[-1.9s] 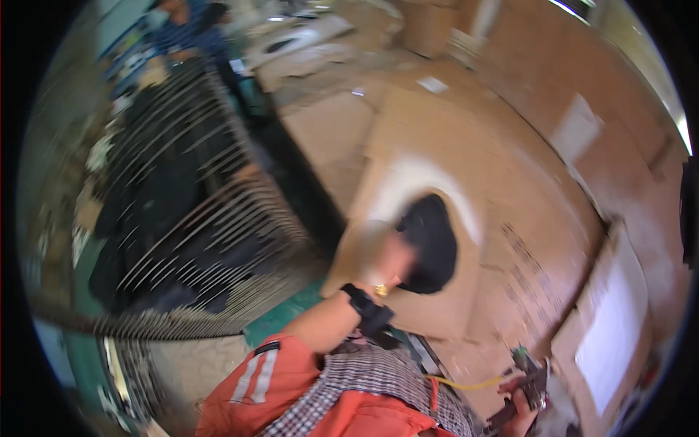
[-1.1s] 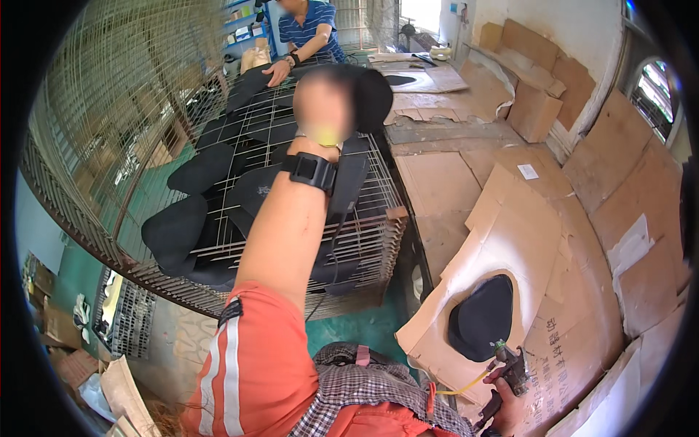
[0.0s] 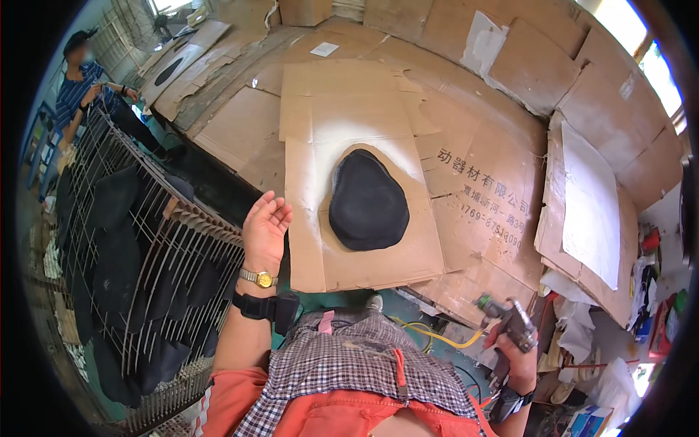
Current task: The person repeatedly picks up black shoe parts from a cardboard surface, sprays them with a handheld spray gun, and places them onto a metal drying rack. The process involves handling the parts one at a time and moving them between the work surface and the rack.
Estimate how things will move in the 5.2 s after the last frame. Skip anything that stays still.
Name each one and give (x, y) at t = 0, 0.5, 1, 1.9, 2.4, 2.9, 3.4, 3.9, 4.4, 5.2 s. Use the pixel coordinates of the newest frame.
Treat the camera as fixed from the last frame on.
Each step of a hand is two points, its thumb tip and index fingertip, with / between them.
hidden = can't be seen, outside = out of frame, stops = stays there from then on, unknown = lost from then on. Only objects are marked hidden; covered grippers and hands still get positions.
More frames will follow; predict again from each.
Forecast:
handheld spray gun: (513, 322) (518, 325) (518, 323) (525, 285) (456, 242) (340, 239) (312, 253) (473, 260) (510, 318) (504, 329)
black shoe part: (368, 203) (368, 203) (368, 202) (373, 196) (268, 143) (72, 223) (77, 238) stops
left hand: (272, 202)/(272, 193) (310, 219)/(307, 212) (332, 223)/(328, 215) (355, 199)/(353, 188) (224, 158)/(221, 124) (35, 225)/(34, 214) (70, 283)/(72, 282) (148, 242)/(157, 229) (251, 193)/(260, 187) (306, 215)/(307, 211)
right hand: (499, 337)/(503, 306) (503, 341)/(512, 310) (507, 337)/(512, 305) (518, 303)/(513, 287) (456, 259)/(449, 256) (345, 256)/(337, 245) (310, 273)/(298, 241) (465, 278)/(458, 266) (494, 335)/(500, 304) (492, 346)/(499, 313)

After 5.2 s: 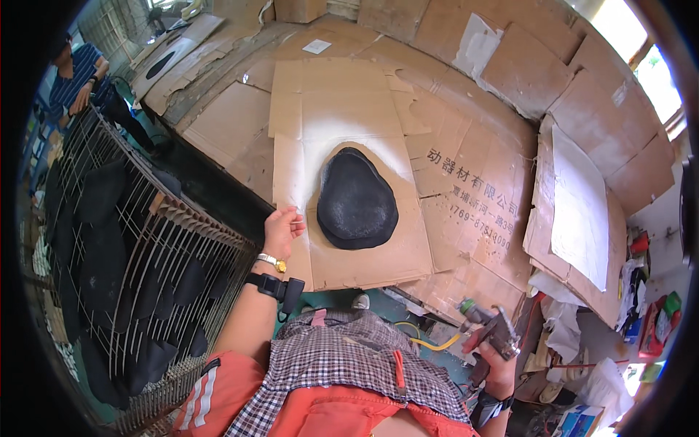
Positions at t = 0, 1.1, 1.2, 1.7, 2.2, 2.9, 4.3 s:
handheld spray gun: (495, 329) (505, 313) (508, 317) (507, 290) (451, 249) (377, 227) (453, 225)
black shoe part: (357, 201) (355, 201) (356, 200) (362, 196) (267, 132) (101, 96) (95, 150)
left hand: (294, 213)/(295, 209) (324, 225)/(318, 221) (325, 223)/(320, 221) (345, 188)/(342, 183) (209, 117)/(216, 110) (60, 120)/(63, 116) (138, 121)/(140, 114)
right hand: (483, 345)/(489, 313) (495, 327)/(496, 299) (497, 332)/(499, 305) (501, 306)/(495, 293) (453, 266)/(443, 253) (377, 240)/(371, 235) (446, 235)/(447, 226)

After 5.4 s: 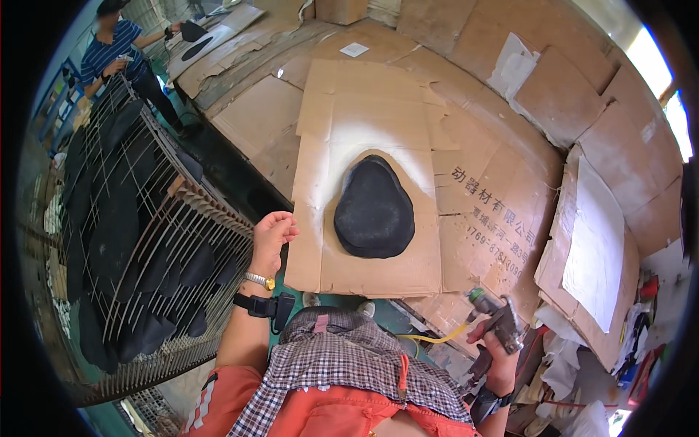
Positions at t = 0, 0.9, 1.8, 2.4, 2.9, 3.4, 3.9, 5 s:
handheld spray gun: (501, 320) (499, 335) (475, 275) (430, 250) (418, 229) (408, 213) stops
black shoe part: (374, 209) (376, 209) (306, 129) (128, 165) (83, 199) stops
metal wire drying rack: (133, 229) (133, 229) (133, 229) (133, 229) (126, 226) (132, 227) (119, 251) (110, 233)
left hand: (289, 219)/(291, 217) (341, 229)/(335, 221) (258, 109)/(264, 104) (133, 144)/(139, 148) unknown
right hand: (485, 338)/(488, 312) (486, 350)/(491, 322) (468, 286)/(464, 281) (425, 259)/(421, 239) (435, 215)/(445, 199) (246, 173)/(232, 174) (209, 236)/(201, 235) (294, 225)/(297, 225)

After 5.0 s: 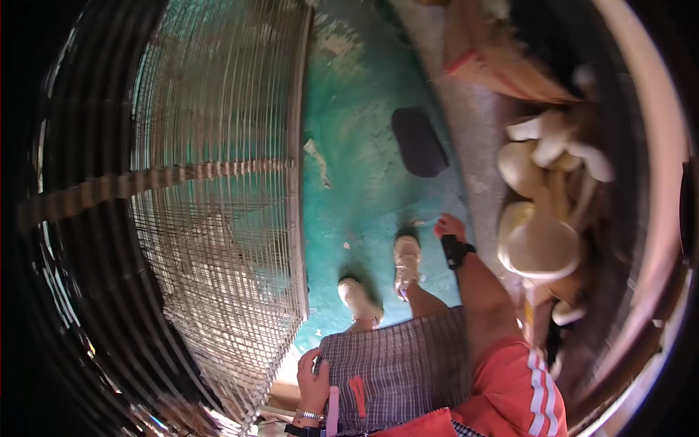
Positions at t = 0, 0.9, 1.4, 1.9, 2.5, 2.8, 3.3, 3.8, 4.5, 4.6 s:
black shoe part: (419, 142) (413, 173) hidden hidden hidden hidden hidden hidden hidden hidden
left hand: (326, 363)/(319, 352) (322, 319)/(321, 310) (283, 389)/(289, 379) (210, 386)/(211, 367) (217, 400)/(222, 392) (217, 392)/(219, 385) (267, 407)/(275, 406) (311, 431)/(310, 426) outside outside
right hand: (435, 219)/(439, 222) (432, 163)/(434, 159) unknown

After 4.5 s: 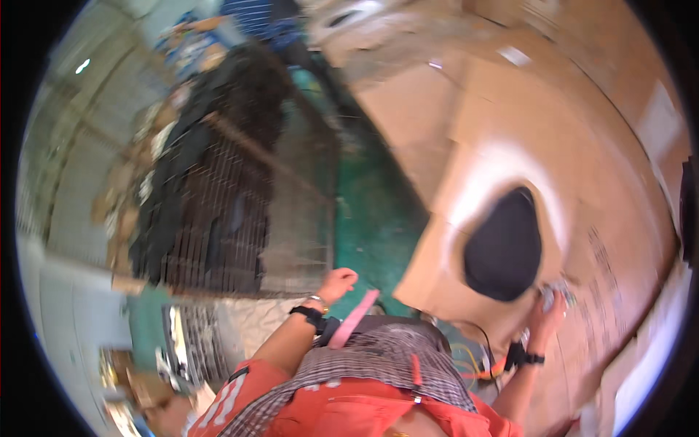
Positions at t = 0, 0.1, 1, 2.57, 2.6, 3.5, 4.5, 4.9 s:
handheld spray gun: (559, 295) (559, 295) (559, 295) (553, 303) (552, 303) (562, 320) outside outside
metal wire drying rack: (224, 175) (224, 175) (194, 189) (215, 181) (216, 179) (228, 186) stops
left hand: (355, 277)/(357, 279) (325, 280)/(327, 281) (220, 308)/(218, 298) (279, 268)/(277, 248) (282, 266)/(279, 246) (329, 283)/(335, 276) (376, 305)/(374, 310) (402, 323)/(400, 320)
right hand: (545, 298)/(555, 289) (522, 291)/(528, 281) (193, 301)/(175, 283) (551, 302)/(564, 291) (554, 308)/(568, 297) (547, 328)/(571, 310) outside outside

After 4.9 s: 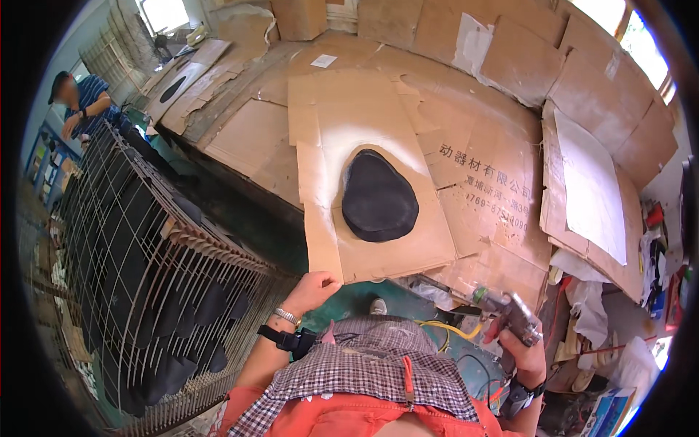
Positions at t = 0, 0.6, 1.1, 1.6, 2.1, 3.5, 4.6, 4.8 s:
handheld spray gun: (513, 316) (520, 319) (533, 309) (532, 302) (535, 282) (295, 301) (520, 301) (506, 320)
black shoe part: (379, 198) (379, 198) (379, 198) (378, 198) (372, 201) (62, 346) hidden hidden
left hand: (338, 286)/(335, 287) (343, 264)/(341, 264) (336, 236)/(336, 234) (344, 225)/(340, 219) (348, 226)/(345, 226) (79, 362)/(68, 349) (231, 254)/(207, 232) (295, 248)/(281, 225)
right hand: (501, 335)/(501, 301) (510, 335)/(509, 306) (523, 322)/(526, 293) (522, 315)/(521, 288) (525, 293)/(528, 270) (367, 253)/(358, 244) (505, 320)/(508, 295) (496, 335)/(496, 308)

